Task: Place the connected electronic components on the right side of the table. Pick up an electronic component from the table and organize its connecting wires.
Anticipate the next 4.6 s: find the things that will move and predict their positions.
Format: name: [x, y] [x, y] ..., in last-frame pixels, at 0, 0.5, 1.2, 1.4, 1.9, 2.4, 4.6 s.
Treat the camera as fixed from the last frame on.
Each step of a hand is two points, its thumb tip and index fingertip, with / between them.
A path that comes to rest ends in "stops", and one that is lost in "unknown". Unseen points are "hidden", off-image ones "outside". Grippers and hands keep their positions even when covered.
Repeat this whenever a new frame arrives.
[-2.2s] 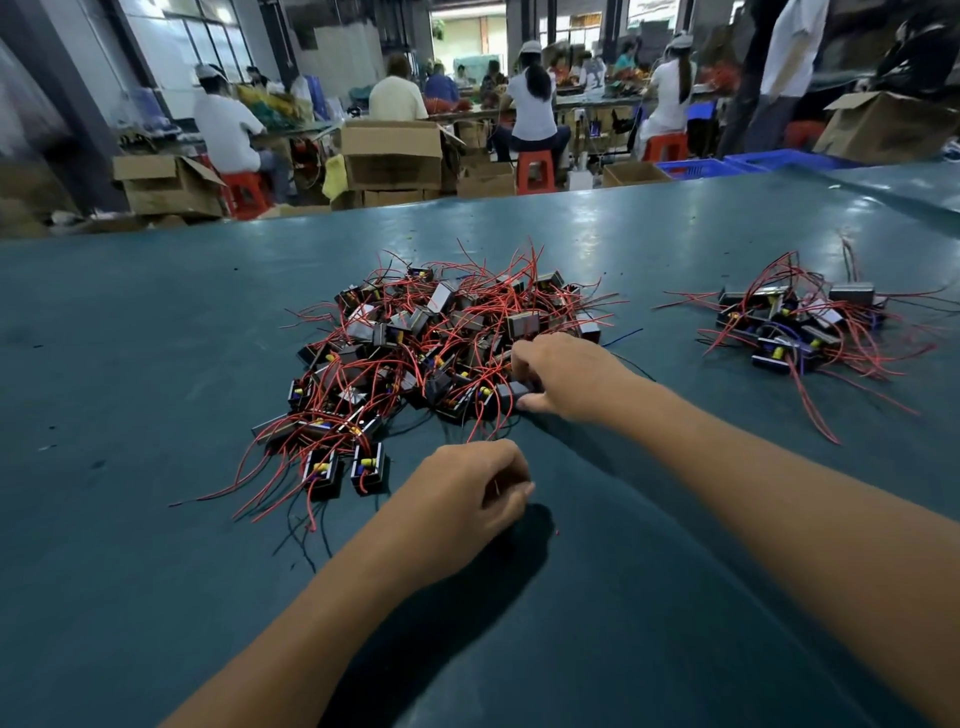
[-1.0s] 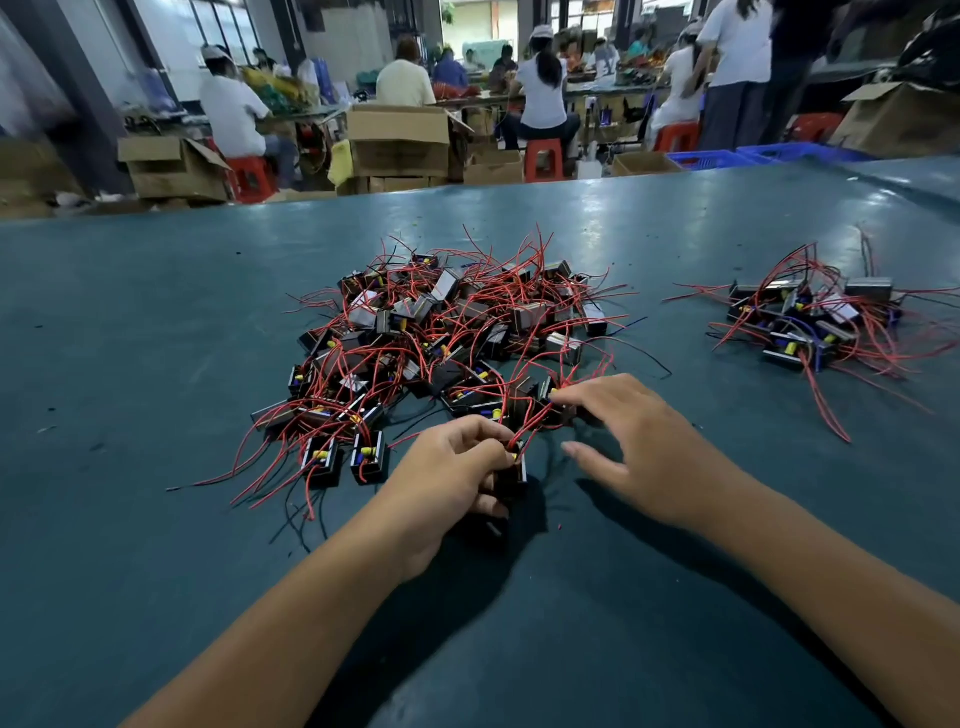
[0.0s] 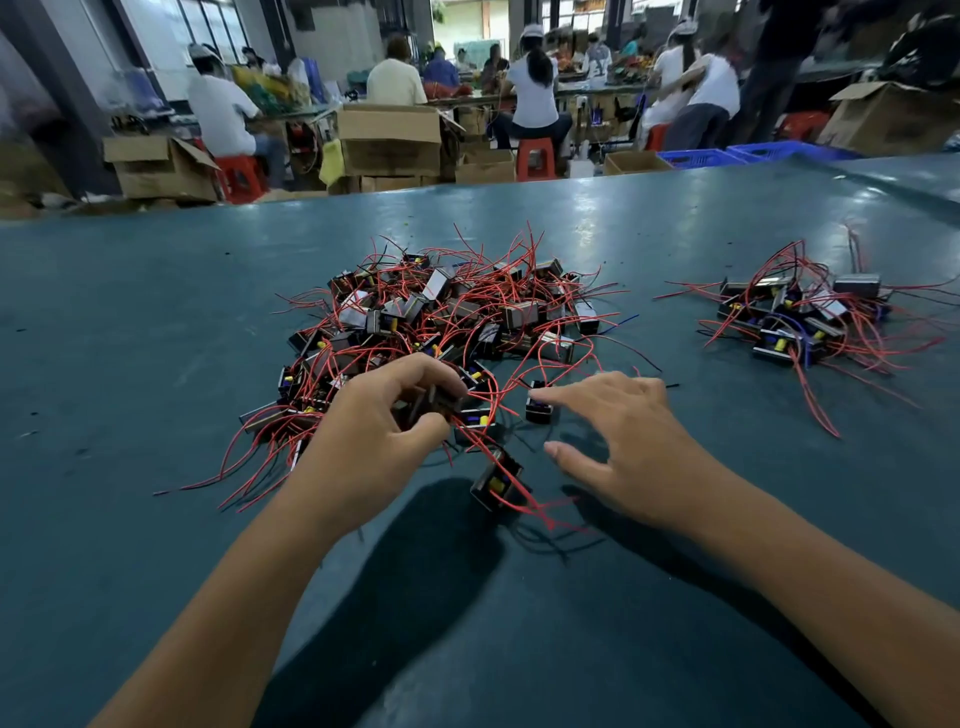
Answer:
black box component with red wires: [429, 404] [470, 413] [468, 429] [454, 444] [470, 450] [456, 420] [499, 467]
black box component with red and black wires: [499, 483] [528, 497] [585, 404] [601, 407] [601, 437] [575, 495] [575, 495]
left hand: [436, 418]/[468, 400] [462, 433]/[501, 397] [459, 437]/[501, 418] [470, 454]/[502, 437] [464, 427]/[473, 413] [442, 398]/[443, 402] [550, 490]/[544, 464]
right hand: [547, 442]/[530, 391] [500, 500]/[503, 487] [570, 417]/[578, 414] [581, 389]/[587, 401] [578, 403]/[595, 421] [649, 329]/[645, 341] [549, 473]/[546, 472]

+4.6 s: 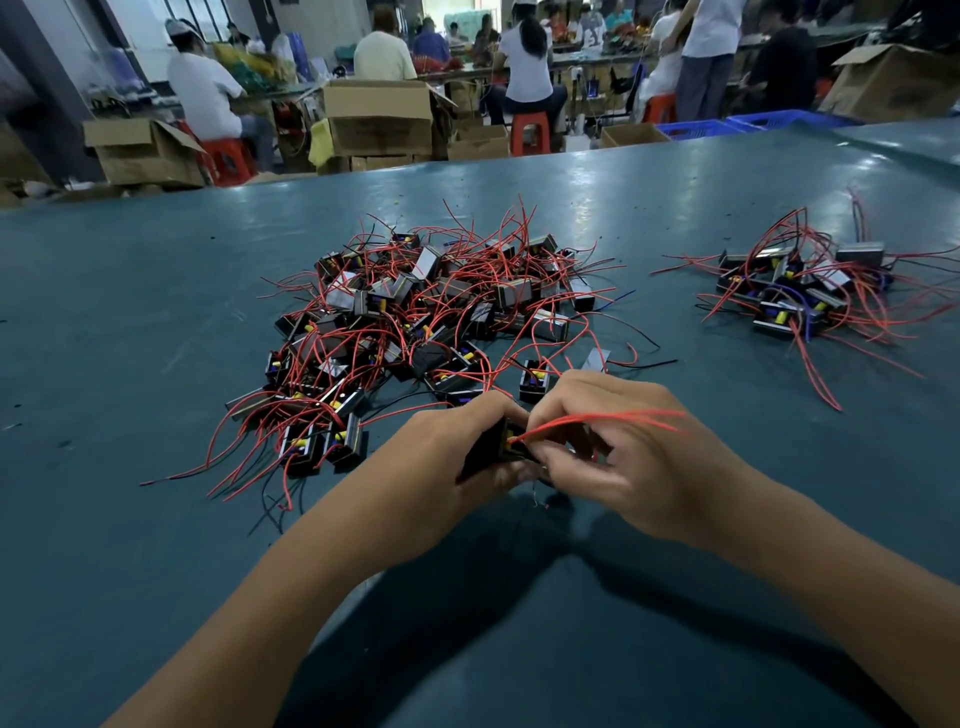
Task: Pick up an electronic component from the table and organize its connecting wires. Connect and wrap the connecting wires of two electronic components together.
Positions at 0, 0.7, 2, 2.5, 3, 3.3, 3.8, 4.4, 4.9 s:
black box component with red wires: [487, 447] [495, 426] [469, 428] [483, 463] [484, 503] [477, 506] [477, 506] [476, 503] [476, 493]
yellow rubber band: hidden [567, 368] [586, 354] [561, 399] [549, 419] [512, 421] [490, 397] hidden hidden
left hand: [541, 470]/[535, 443] [490, 432]/[514, 426] [466, 420]/[472, 425] [470, 468]/[482, 442] [457, 517]/[484, 485] [511, 448]/[506, 429] [469, 392]/[468, 408] [450, 498]/[436, 500] [476, 512]/[460, 500]
right hand: [539, 452]/[537, 451] [591, 358]/[594, 374] [599, 356]/[603, 356] [564, 399]/[563, 397] [547, 423]/[557, 421] [515, 432]/[525, 432] [509, 406]/[517, 410] [504, 488]/[497, 488] [471, 510]/[499, 488]

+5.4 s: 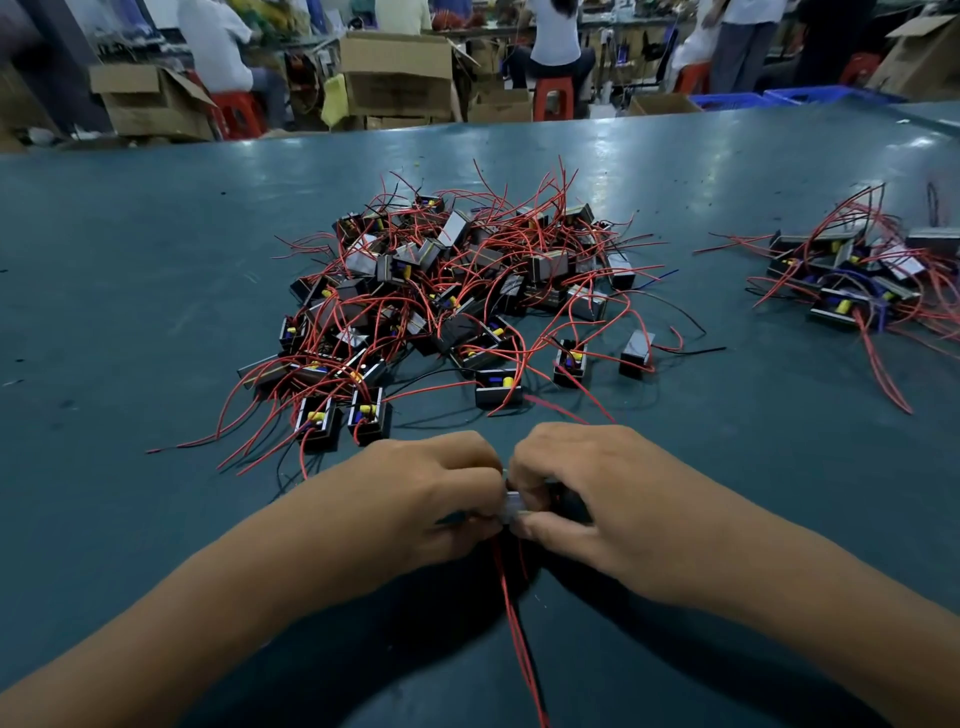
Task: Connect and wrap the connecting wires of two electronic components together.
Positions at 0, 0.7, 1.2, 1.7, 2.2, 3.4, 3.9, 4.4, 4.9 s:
black box component with red wires: [513, 503] [506, 477] [509, 465] [504, 456] [497, 455] [492, 444] [489, 441] [504, 446] [521, 456]
yellow rubber band: hidden [505, 491] [509, 482] [503, 474] [497, 467] [494, 457] [497, 446] [507, 455] [517, 442]
left hand: [502, 518]/[481, 517] [462, 492]/[481, 484] [497, 485]/[484, 472] [513, 478]/[491, 432] [500, 481]/[501, 427] [477, 445]/[483, 400] [475, 446]/[483, 413] [482, 458]/[495, 426] [502, 487]/[509, 415]
right hand: [511, 519]/[542, 511] [530, 482]/[555, 490] [528, 477]/[546, 482] [518, 481]/[539, 487] [511, 479]/[539, 487] [540, 471]/[542, 486] [549, 443]/[545, 409] [527, 457]/[525, 451] [525, 444]/[542, 483]

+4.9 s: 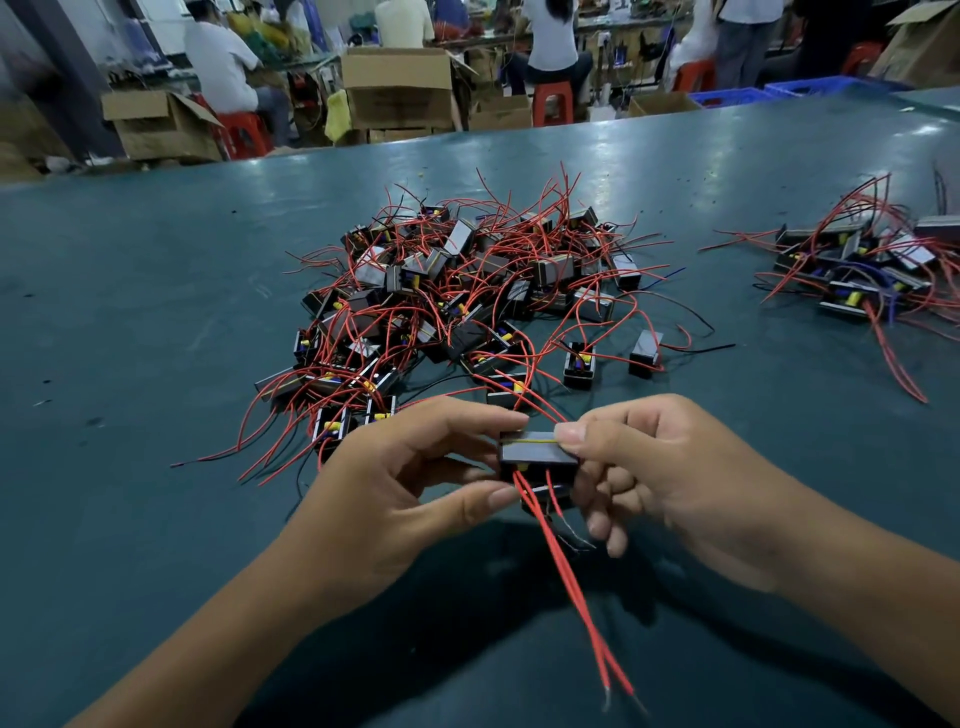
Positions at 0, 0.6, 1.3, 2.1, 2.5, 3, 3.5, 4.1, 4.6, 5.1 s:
black box component with red wires: [537, 455] [520, 446] [520, 463] [519, 459] [485, 444] [446, 482] hidden hidden hidden hidden
black box component with red and black wires: [546, 497] [546, 497] [546, 497] [546, 497] [546, 497] [551, 474] [555, 483] [562, 489] [556, 487] [550, 492]
left hand: [519, 486]/[523, 415] [506, 455]/[517, 444] [509, 466]/[517, 467] [506, 491]/[497, 462] [475, 476]/[471, 440] [447, 508]/[435, 471] [543, 490]/[562, 459] [530, 482]/[538, 473] [536, 472]/[524, 481] [517, 436]/[505, 457]
right hand: [541, 443]/[558, 482] [543, 471]/[542, 439] [541, 468]/[541, 457] [537, 489]/[542, 449] [550, 461]/[545, 430] [561, 480]/[554, 454] [572, 493]/[574, 485] [574, 501]/[574, 495] [569, 500]/[571, 496] [562, 507]/[567, 505]

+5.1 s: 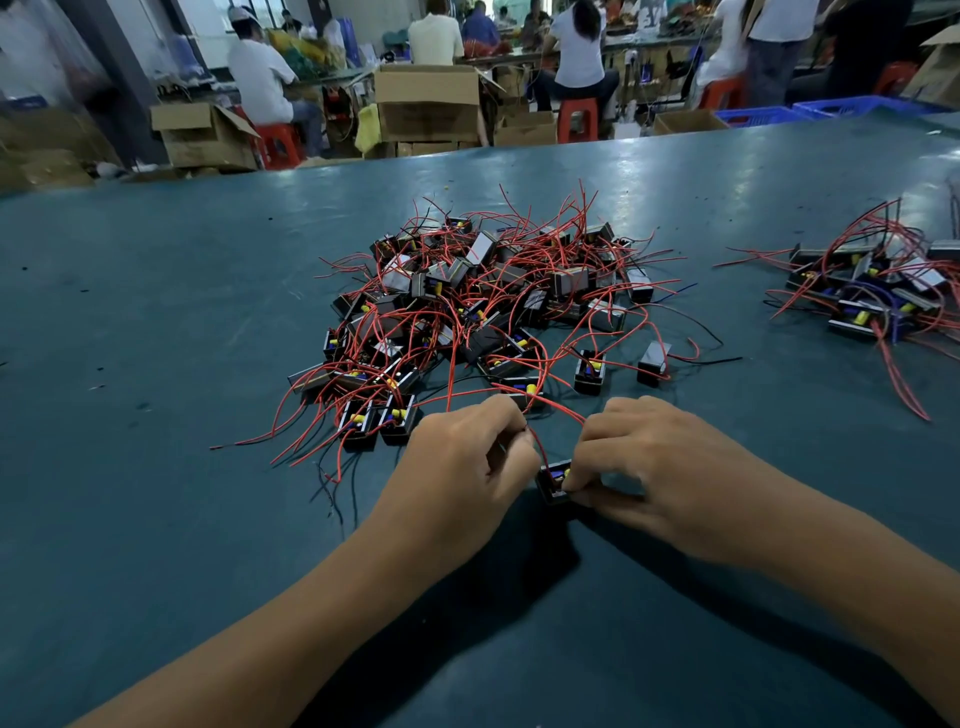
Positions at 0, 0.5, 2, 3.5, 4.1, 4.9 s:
black box component with red and black wires: [557, 480] [579, 490] [562, 495] [561, 497] [570, 488] [571, 492]
left hand: [529, 431]/[518, 450] [547, 447]/[535, 460] [537, 427]/[530, 452] [555, 521]/[520, 502] [520, 521]/[485, 519] [480, 522]/[460, 518]
right hand: [569, 499]/[574, 498] [568, 454]/[582, 470] [586, 540]/[574, 524] [565, 515]/[565, 510] [575, 522]/[560, 477] [560, 495]/[561, 487]

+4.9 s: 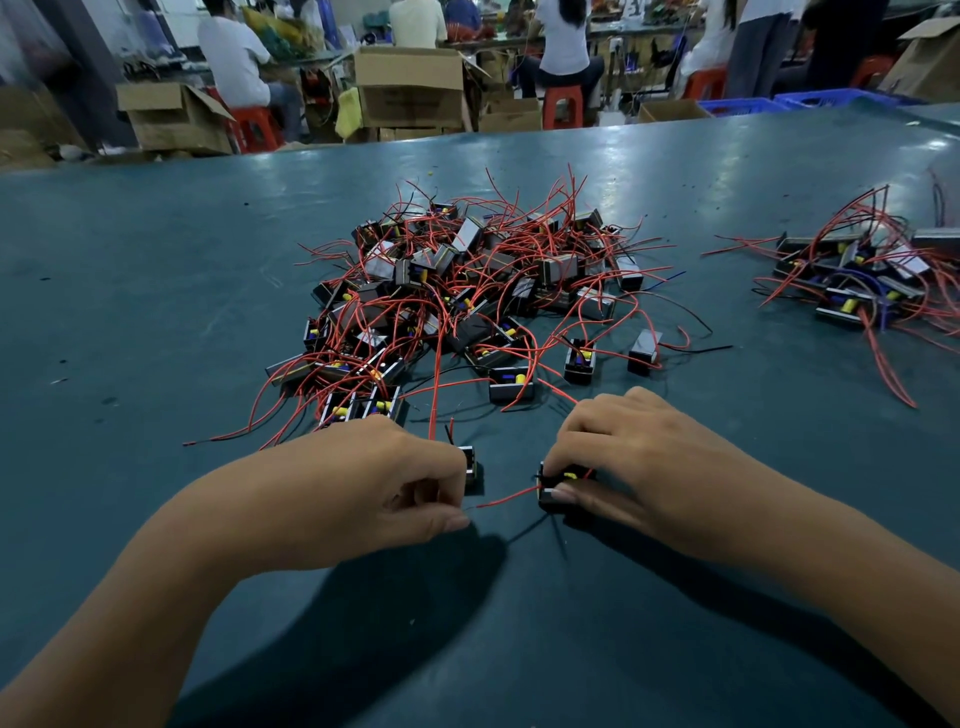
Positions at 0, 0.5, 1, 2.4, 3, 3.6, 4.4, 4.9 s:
black box component with red wires: [468, 468] [468, 468] [457, 467] [508, 484] [503, 485] [509, 483] [498, 466] [518, 468]
black box component with red and black wires: [561, 486] [563, 485] [572, 482] [571, 473] [573, 475] [584, 474] stops
left hand: [467, 518]/[446, 515] [430, 445]/[416, 458] [456, 459]/[450, 454] [520, 455]/[511, 462] [514, 468]/[506, 465] [526, 455]/[511, 458] [525, 443]/[503, 457] [536, 458]/[517, 450]
right hand: [549, 489]/[549, 480] [550, 490]/[552, 471] [561, 487]/[558, 468] [563, 456]/[512, 420] [568, 498]/[538, 437] [578, 495]/[549, 433] [577, 427]/[556, 407] [549, 438]/[565, 447]

